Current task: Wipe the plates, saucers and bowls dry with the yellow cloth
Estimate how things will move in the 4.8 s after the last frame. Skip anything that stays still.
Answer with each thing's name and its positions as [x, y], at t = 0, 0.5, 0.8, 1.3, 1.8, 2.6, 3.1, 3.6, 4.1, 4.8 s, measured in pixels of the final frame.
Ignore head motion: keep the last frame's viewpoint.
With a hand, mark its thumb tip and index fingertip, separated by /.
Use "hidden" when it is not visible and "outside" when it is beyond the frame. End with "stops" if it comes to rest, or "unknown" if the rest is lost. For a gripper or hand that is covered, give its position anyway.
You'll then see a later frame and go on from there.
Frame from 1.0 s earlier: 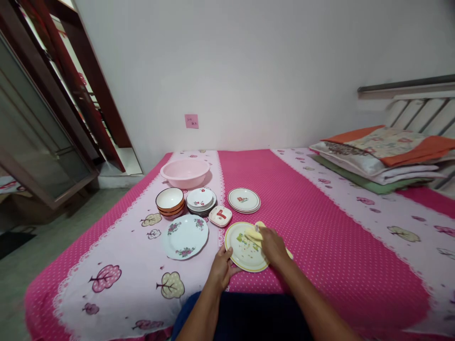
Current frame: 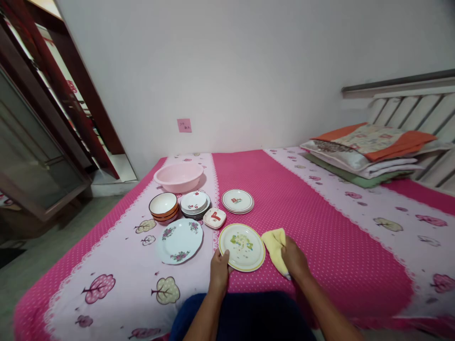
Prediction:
yellow cloth: [276, 249] [276, 251] [285, 251] [286, 251] [243, 269] [261, 253] [229, 263] [248, 243] [223, 250] [250, 266]
left hand: [229, 248]/[227, 244] [234, 265]/[237, 246] [242, 253]/[244, 245] [228, 247]/[233, 245] [222, 249]/[233, 244] [227, 252]/[228, 246] [212, 248]/[230, 243] [210, 248]/[230, 239] unknown
right hand: [285, 247]/[281, 240] [272, 247]/[272, 246] [281, 245]/[281, 247] [283, 244]/[283, 245] [244, 277]/[232, 263] [271, 262]/[261, 253] [227, 262]/[222, 259] [251, 244]/[245, 240] [223, 248]/[218, 246] [252, 272]/[245, 257]

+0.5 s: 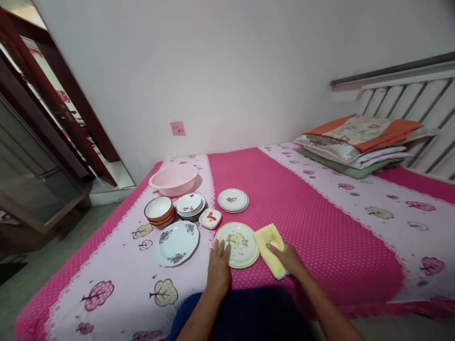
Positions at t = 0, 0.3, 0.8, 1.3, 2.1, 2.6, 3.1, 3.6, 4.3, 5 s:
yellow cloth: [272, 248] [280, 248] [281, 247] [239, 269] [257, 251] [225, 263] [244, 242] [220, 250] [247, 265] [230, 232]
cream plate with yellow rim and green pattern: [237, 244] [241, 240] [239, 251] [238, 249] [241, 252] [240, 249] [238, 253] stops
left hand: [231, 265]/[233, 246] [237, 253]/[238, 245] [225, 247]/[229, 245] [219, 249]/[230, 244] [224, 252]/[226, 246] [209, 249]/[227, 243] [207, 249]/[226, 239] unknown
right hand: [267, 245]/[268, 244] [276, 242]/[276, 244] [277, 241]/[278, 242] [240, 276]/[228, 263] [267, 259]/[258, 251] [224, 262]/[218, 260] [247, 243]/[241, 239] [219, 248]/[215, 248] [249, 270]/[242, 256] [230, 232]/[232, 228]

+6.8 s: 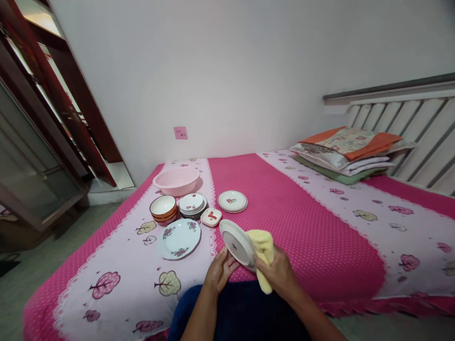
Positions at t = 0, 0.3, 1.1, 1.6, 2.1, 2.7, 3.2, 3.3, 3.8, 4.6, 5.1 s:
yellow cloth: [263, 253] [240, 275] [226, 251] [256, 249] [256, 247] [263, 235] stops
cream plate with yellow rim and green pattern: [237, 244] [230, 259] [235, 257] [235, 257] [234, 257] [225, 239] [233, 197] stops
left hand: [227, 248]/[232, 243] [210, 246]/[226, 242] [213, 252]/[224, 247] [213, 252]/[222, 246] [220, 258]/[218, 262] [217, 245]/[214, 243] [226, 194]/[225, 195] [226, 193]/[225, 194] [229, 195]/[228, 197] [233, 195]/[234, 197] [184, 251]/[184, 249]
right hand: [255, 255]/[253, 246] [242, 276]/[236, 273] [224, 252]/[216, 247] [258, 253]/[250, 248] [255, 254]/[248, 244] [267, 229]/[265, 229] stops

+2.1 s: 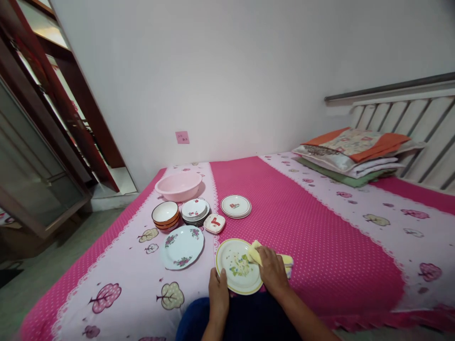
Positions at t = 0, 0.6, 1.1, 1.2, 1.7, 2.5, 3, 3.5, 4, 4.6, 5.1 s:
yellow cloth: [263, 256] [270, 242] [268, 244] [268, 243] [268, 242] [267, 241] [269, 243] [268, 244] [268, 244] [279, 242] [278, 244]
cream plate with yellow rim and green pattern: [240, 266] [230, 247] [236, 202] stops
pale blue plate with purple flowers: [182, 247] [182, 247] [182, 247] [182, 247] [182, 247] [182, 247] [182, 246] [181, 249] [177, 262] [245, 247] [245, 245]
left hand: [226, 268]/[224, 272] [222, 254]/[218, 251] [230, 199]/[228, 200] [230, 198]/[228, 199] [232, 200]/[231, 202] [237, 201]/[238, 202] [187, 261]/[188, 258] [183, 259]/[180, 252] [180, 278]/[176, 269] [238, 252]/[239, 248] [225, 236]/[231, 236]
right hand: [262, 263]/[254, 252] [274, 236]/[271, 236] [275, 239]/[272, 237] [274, 239]/[271, 238] [275, 238]/[272, 239] [275, 238]/[272, 237] [273, 238]/[272, 239] [273, 239]/[272, 241] [273, 239]/[272, 239] [284, 233]/[281, 240] [281, 234]/[281, 241]

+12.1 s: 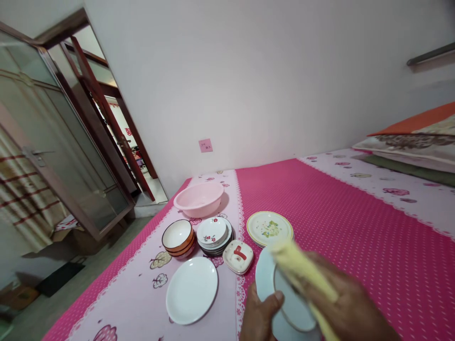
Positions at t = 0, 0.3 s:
yellow cloth: [273, 294] [263, 292]
pale blue plate with purple flowers: [288, 295] [296, 283]
left hand: [278, 289]/[279, 275] [265, 273]/[263, 258]

